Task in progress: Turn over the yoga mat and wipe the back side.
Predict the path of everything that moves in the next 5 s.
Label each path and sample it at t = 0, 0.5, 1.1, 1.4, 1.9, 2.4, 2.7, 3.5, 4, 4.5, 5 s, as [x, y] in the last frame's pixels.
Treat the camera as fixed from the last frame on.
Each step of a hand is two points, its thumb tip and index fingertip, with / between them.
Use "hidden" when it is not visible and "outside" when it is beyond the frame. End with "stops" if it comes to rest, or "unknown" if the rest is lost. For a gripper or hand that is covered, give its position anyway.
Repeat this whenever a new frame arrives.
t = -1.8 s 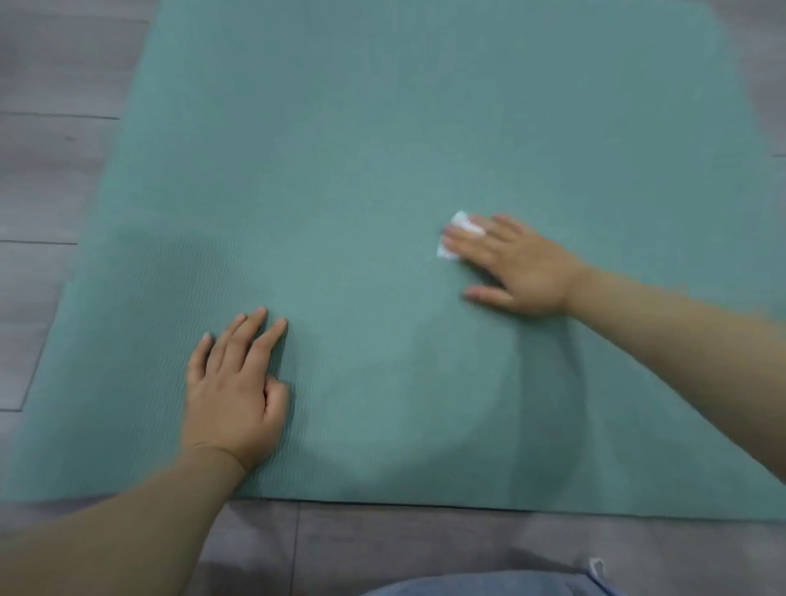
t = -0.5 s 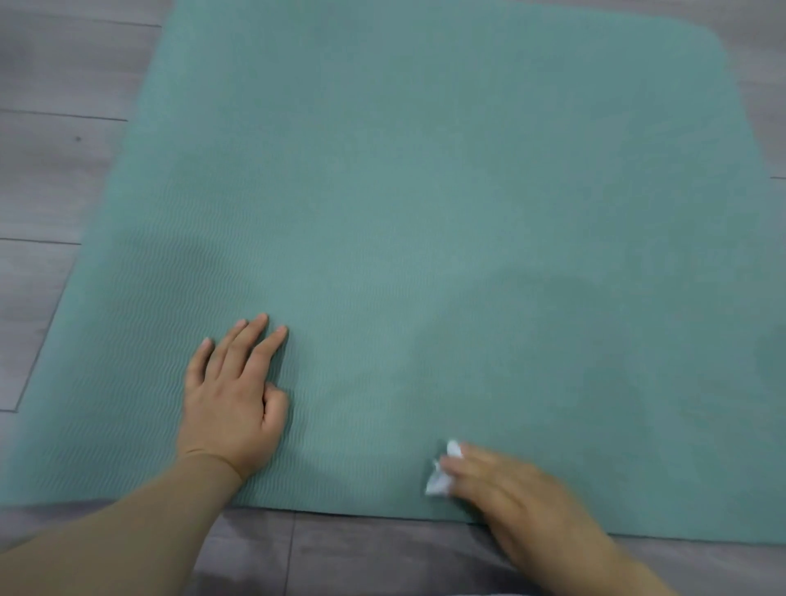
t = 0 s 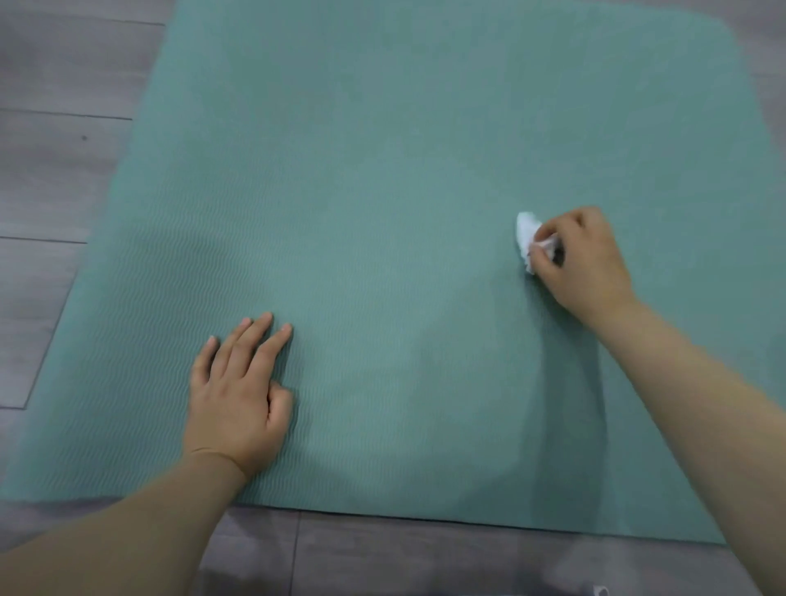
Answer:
white wipe: [533, 241] [478, 513] [481, 347] [510, 357] [548, 447] [579, 207] [588, 355] [579, 469] [594, 494] [641, 534] [661, 557]
left hand: [274, 383]/[282, 332] [274, 384]/[282, 333] [274, 383]/[282, 332] [274, 384]/[281, 333] [275, 384]/[282, 332] [274, 384]/[281, 331] [275, 383]/[278, 330] [282, 394]/[283, 343] [369, 414]/[365, 349] [563, 530]/[579, 450] [588, 487]/[614, 443]
right hand: [539, 246]/[543, 240] [475, 515]/[501, 508] [484, 337]/[496, 351] [508, 352]/[524, 355] [549, 440]/[563, 464] [601, 197]/[615, 207] [607, 357]/[611, 375] [604, 512]/[602, 492] [618, 485]/[616, 484] [665, 541]/[660, 536] [688, 559]/[681, 524]

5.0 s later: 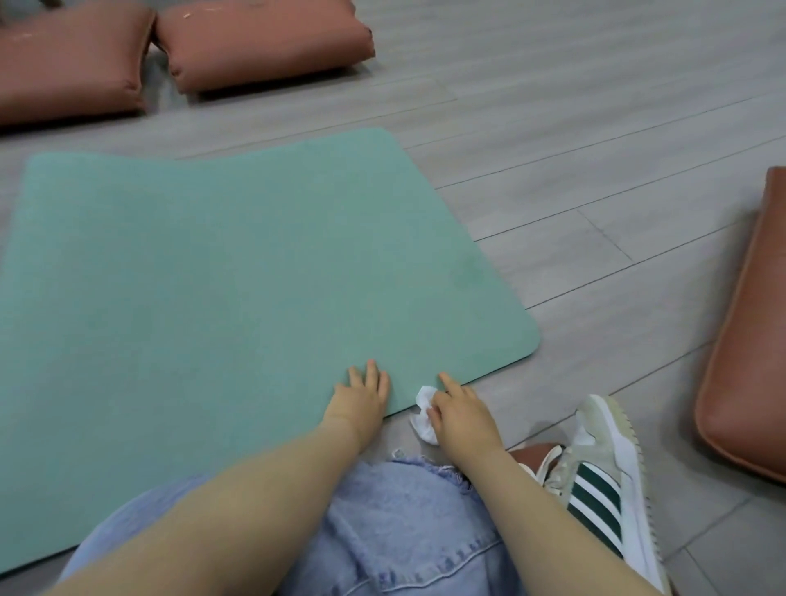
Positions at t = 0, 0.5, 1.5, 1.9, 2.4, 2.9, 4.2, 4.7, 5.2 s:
green yoga mat: [233, 301] [236, 302] [198, 277] stops
white wipe: [425, 413] [431, 401] [356, 409] [381, 376] [288, 453] [291, 290] [356, 461] [357, 436] [357, 349]
left hand: [371, 395]/[381, 364] [355, 391]/[381, 358] [249, 468]/[265, 419] [245, 384]/[242, 352] [229, 392]/[242, 358] stops
right hand: [429, 403]/[433, 390] [437, 389]/[436, 383] [364, 396]/[368, 406] [393, 367]/[393, 378] [297, 446]/[303, 443] [303, 292]/[308, 291] [368, 455]/[370, 449] [372, 429]/[377, 425] [370, 346]/[379, 348]

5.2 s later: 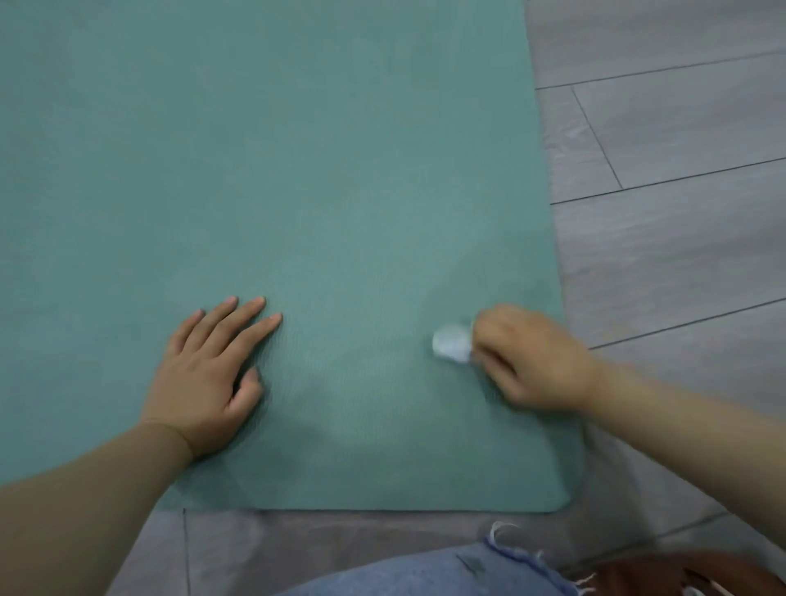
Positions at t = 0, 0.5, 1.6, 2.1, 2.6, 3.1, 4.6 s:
white wipe: [453, 343] [484, 247] [519, 187] [537, 417] [297, 488] [529, 492] [271, 384]
right hand: [478, 346]/[488, 348] [503, 261]/[509, 266] [537, 201]/[538, 206] [547, 432]/[552, 448] [336, 487]/[333, 480] [540, 484]/[546, 482] [293, 395]/[301, 395]

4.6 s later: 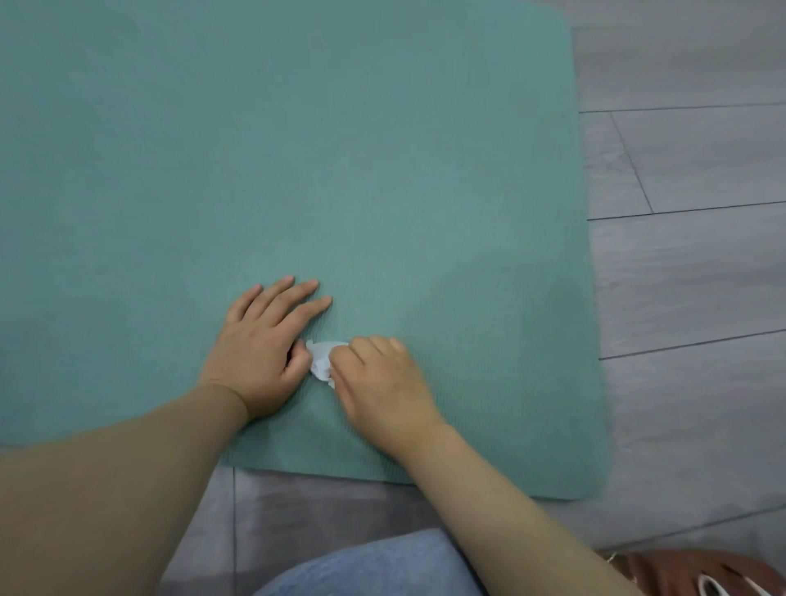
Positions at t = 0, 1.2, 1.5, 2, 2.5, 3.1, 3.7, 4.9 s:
green yoga mat: [258, 172] [258, 172] [258, 172] [258, 172] [258, 172] [258, 172] [258, 172] [504, 261]
white wipe: [324, 360] [507, 248] [369, 236] [442, 201] [554, 202] [576, 208] [572, 354] outside
left hand: [299, 345]/[321, 303] [300, 344]/[319, 304] [298, 347]/[318, 307] [299, 344]/[316, 309] [300, 347]/[319, 310] [299, 345]/[319, 309] [300, 349]/[311, 315] [593, 458]/[660, 407]
right hand: [344, 372]/[351, 373] [523, 271]/[524, 272] [381, 245]/[379, 239] [446, 211]/[446, 190] [551, 215]/[555, 204] [574, 224]/[574, 231] [579, 374]/[578, 383] outside

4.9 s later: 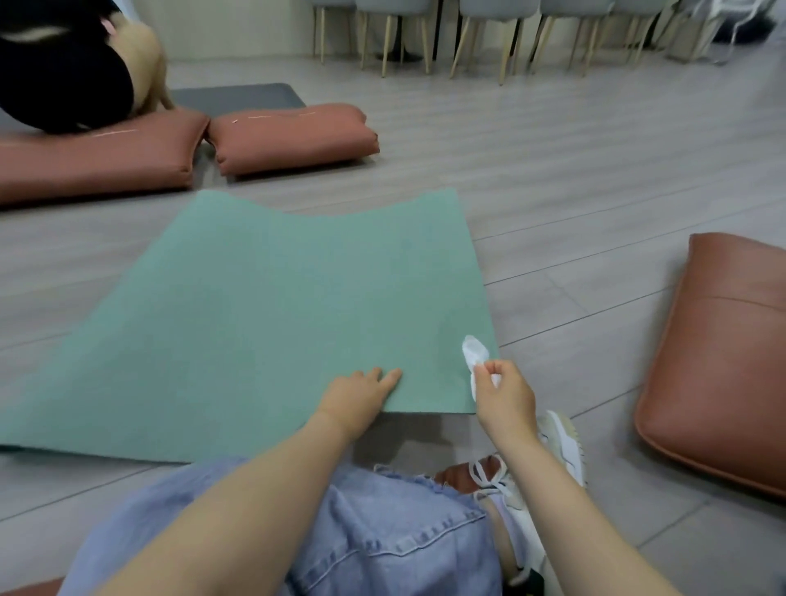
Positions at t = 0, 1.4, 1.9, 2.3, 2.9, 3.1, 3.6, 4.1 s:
green yoga mat: [301, 313] [339, 294] [337, 287] [333, 293] [333, 293] [339, 294] [373, 314] [365, 326]
white wipe: [475, 360] [424, 380] [439, 386] hidden hidden hidden hidden hidden
left hand: [369, 394]/[396, 364] [403, 410]/[404, 398] [338, 381]/[368, 364] [288, 380]/[315, 364] [265, 396]/[300, 383] [279, 398]/[314, 383] [256, 374]/[277, 367] [387, 432]/[391, 422]
right hand: [485, 363]/[481, 368] [431, 388]/[433, 399] [458, 385]/[433, 348] [443, 406]/[435, 398] [440, 391]/[431, 372] [462, 382]/[448, 374] [453, 447]/[450, 435] [424, 484]/[416, 460]

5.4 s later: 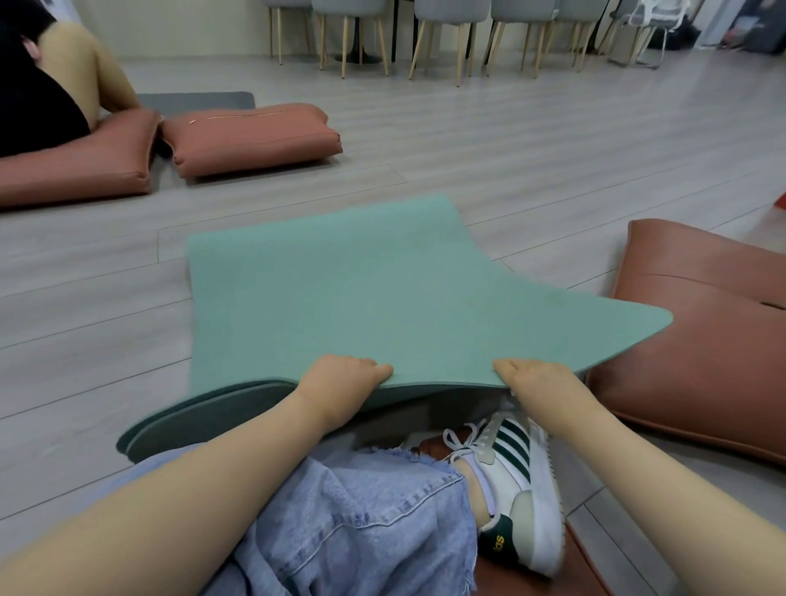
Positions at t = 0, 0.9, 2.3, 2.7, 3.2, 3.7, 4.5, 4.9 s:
green yoga mat: [356, 301] [368, 299] [296, 276] [288, 284] [305, 283] [351, 293] stops
left hand: [355, 375]/[378, 369] [301, 380]/[317, 355] [223, 389]/[232, 370] [178, 404]/[195, 376] [186, 402]/[191, 377] [223, 410]/[197, 375] [229, 438]/[224, 456] [228, 452]/[234, 442]
right hand: [520, 385]/[501, 369] [446, 462]/[421, 428] [280, 376]/[270, 374] [362, 397]/[342, 372] [363, 407]/[364, 381] [325, 429]/[329, 398] [348, 414]/[346, 387] [363, 423]/[354, 401]

